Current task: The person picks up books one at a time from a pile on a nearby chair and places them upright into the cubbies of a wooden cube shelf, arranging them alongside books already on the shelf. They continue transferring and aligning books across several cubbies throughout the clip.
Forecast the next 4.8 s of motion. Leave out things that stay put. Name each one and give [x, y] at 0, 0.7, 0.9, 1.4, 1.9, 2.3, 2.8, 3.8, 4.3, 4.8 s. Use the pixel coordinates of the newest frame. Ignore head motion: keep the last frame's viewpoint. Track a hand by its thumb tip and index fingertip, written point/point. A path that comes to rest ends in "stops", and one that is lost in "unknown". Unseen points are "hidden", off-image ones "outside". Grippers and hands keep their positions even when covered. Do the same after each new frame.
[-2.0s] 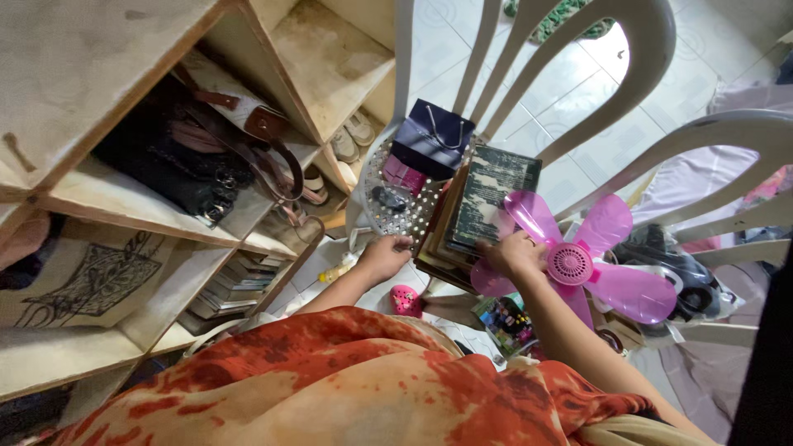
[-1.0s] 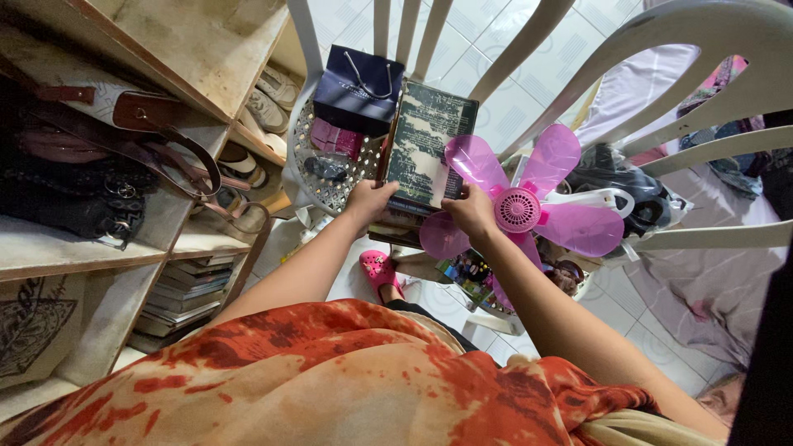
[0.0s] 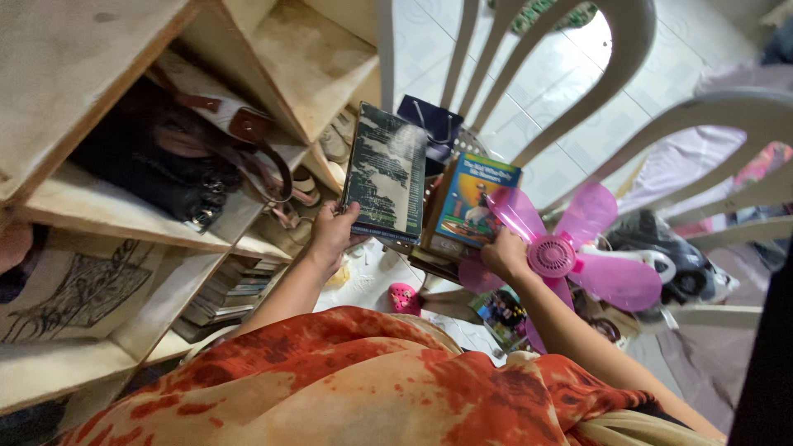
worn dark green paperback: [387, 173] [313, 256] [209, 285] hidden hidden hidden hidden outside outside outside
left hand: [357, 203]/[359, 206] [227, 292]/[251, 280] [104, 346]/[150, 320] outside unknown
right hand: [488, 241]/[499, 233] [373, 207]/[367, 206] [288, 265]/[275, 253] outside outside outside unknown

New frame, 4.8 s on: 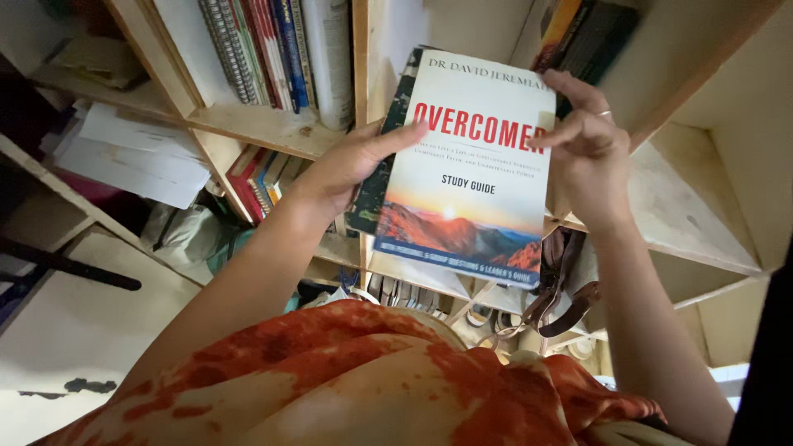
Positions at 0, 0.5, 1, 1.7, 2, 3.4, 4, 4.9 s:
worn dark green paperback: [383, 161] [425, 75] [489, 93] [483, 94] [480, 97] hidden [489, 105] [525, 79]
white Overcomer study guide: [471, 167] [494, 102] [517, 73] [497, 80] [498, 79] [465, 89] [485, 91] [521, 72]
thin red book: [451, 102] [412, 66] [478, 85] [474, 92] [466, 99] [457, 88] [474, 92] [514, 70]
left hand: [415, 125]/[437, 131] [450, 117]/[436, 85] [493, 132]/[470, 96] [480, 149]/[461, 95] [477, 148]/[455, 99] [458, 149]/[450, 81] [471, 160]/[463, 89] [512, 143]/[492, 78]
right hand: [531, 140]/[537, 143] [596, 100]/[514, 108] [516, 101]/[520, 86] [498, 67]/[512, 50] [480, 69]/[499, 51] unknown

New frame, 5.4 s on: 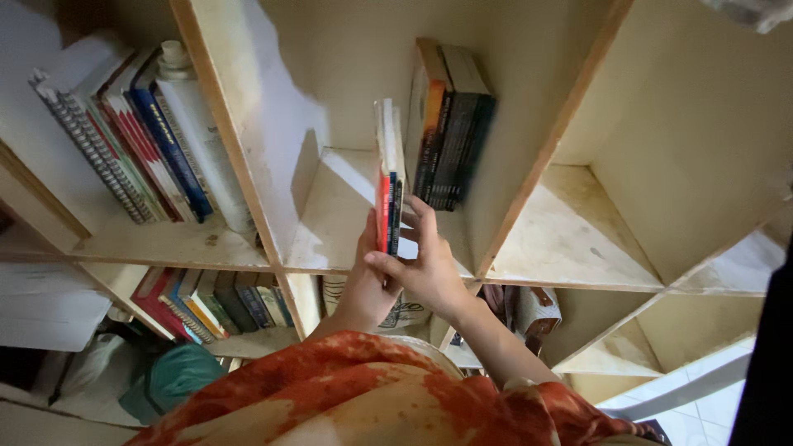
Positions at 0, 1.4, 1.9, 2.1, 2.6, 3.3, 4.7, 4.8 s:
worn dark green paperback: [398, 198] [470, 229] [440, 168] [446, 166] [442, 147] [439, 132] [432, 133] [432, 133]
white Overcomer study guide: [392, 196] [464, 208] [439, 162] [444, 162] [438, 149] [434, 135] [428, 139] [428, 139]
thin red book: [383, 196] [434, 208] [430, 162] [435, 164] [429, 149] [426, 138] stops
book with orange and black spine: [429, 128] [395, 127] [409, 153] [417, 152] [420, 142] [416, 135] [410, 135] [410, 135]
set of thin black books: [462, 139] [462, 139] [462, 139] [462, 139] [462, 139] [462, 139] [446, 179] [447, 195]
left hand: [405, 259]/[378, 206] [388, 99]/[397, 98] [417, 153]/[400, 115] [428, 193]/[405, 132] [426, 193]/[402, 144] [436, 180]/[405, 112] [422, 186]/[405, 107] [418, 190]/[406, 116]
right hand: [370, 258]/[407, 196] [433, 265]/[442, 250] [415, 198]/[435, 185] [420, 205]/[437, 191] [422, 190]/[438, 191] [433, 188]/[437, 191] [438, 149]/[475, 113] [440, 174]/[481, 138]

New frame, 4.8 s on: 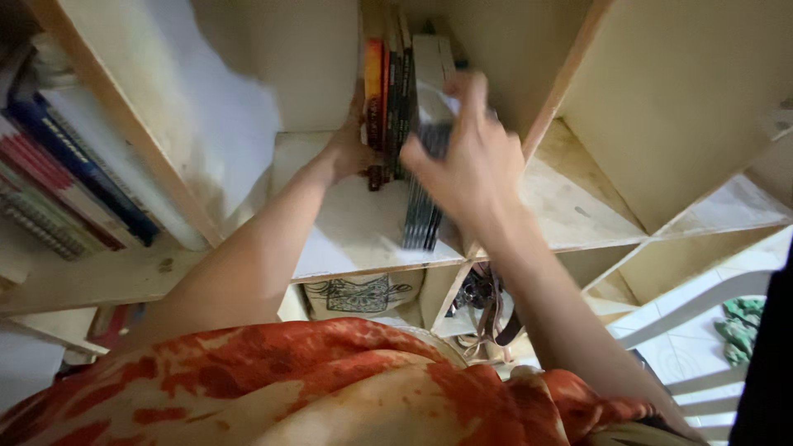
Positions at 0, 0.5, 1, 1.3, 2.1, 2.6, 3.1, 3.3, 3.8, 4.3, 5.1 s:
thin red book: [385, 102] [428, 61] [440, 132] [453, 202] [453, 202] [453, 202] [453, 202] [453, 202] hidden hidden hidden
book with orange and black spine: [373, 99] [411, 82] hidden hidden [424, 115] [424, 115] [424, 115] [424, 115] hidden hidden hidden
set of thin black books: [429, 167] [463, 185] [422, 169] [415, 152] [393, 125] [397, 139] [390, 178] [390, 178] [390, 178] hidden hidden
left hand: [391, 163]/[364, 79] [419, 165]/[399, 83] [351, 137]/[341, 123] [430, 227]/[373, 142] [403, 190]/[364, 104] [415, 194]/[366, 125] [415, 287]/[383, 241] [452, 360]/[451, 319] outside outside outside
right hand: [419, 145]/[462, 94] [449, 251]/[460, 233] [404, 188]/[422, 169] [395, 177]/[432, 145] [409, 148]/[414, 160] [421, 259]/[418, 256] [444, 415]/[446, 364] outside/[502, 427] outside outside outside

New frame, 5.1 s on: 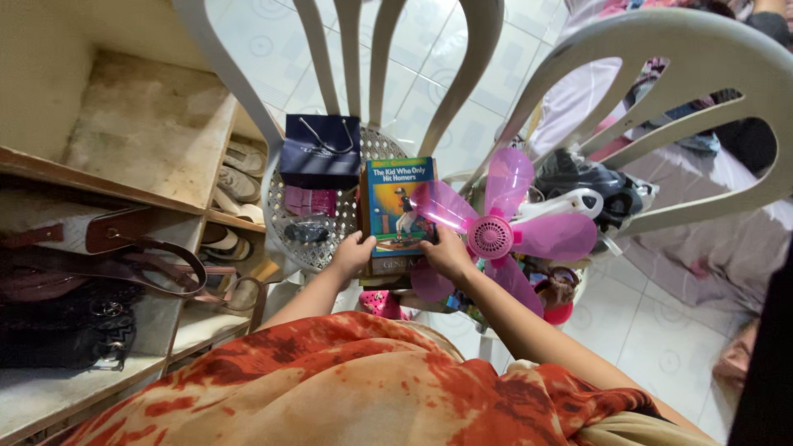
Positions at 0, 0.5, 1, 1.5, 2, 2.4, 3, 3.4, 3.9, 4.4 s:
blue baseball book and cream paperback bunch: [400, 204] [397, 207] [392, 206] [390, 208] [392, 207] [373, 200] [316, 222] [153, 330] outside outside
left hand: [378, 235]/[371, 231] [381, 234]/[369, 241] [380, 223]/[382, 233] [376, 224]/[377, 227] [383, 221]/[388, 223] [370, 226]/[363, 219] [317, 265]/[306, 240] [186, 397]/[160, 356] outside outside
right hand: [421, 243]/[429, 234] [420, 241]/[422, 237] [426, 243]/[419, 236] [405, 247]/[420, 234] [419, 244]/[422, 238] [430, 229]/[431, 222] [358, 212]/[351, 208] [210, 308]/[159, 277] outside outside

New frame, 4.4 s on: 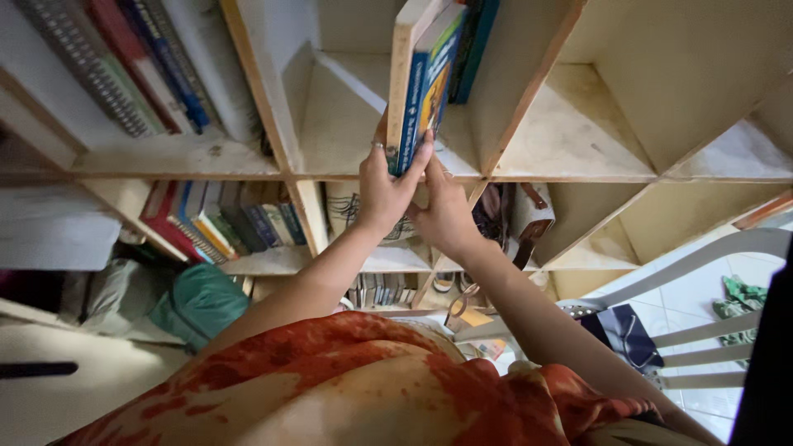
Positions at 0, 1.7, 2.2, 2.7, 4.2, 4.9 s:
book with orange and black spine: hidden outside hidden hidden [413, 15] [427, 14]
set of thin black books: hidden [430, 9] [430, 9] [418, 46] [392, 22] [399, 25]
blue baseball book and cream paperback bunch: [424, 87] [472, 91] [477, 100] [492, 71] [471, 1] [471, 32]
left hand: [429, 150]/[407, 126] [436, 51]/[420, 11] outside outside outside outside
right hand: [405, 200]/[421, 138] [431, 171]/[457, 138] [444, 158]/[465, 143] [459, 129]/[475, 115] [449, 62]/[483, 38] [443, 85]/[455, 90]

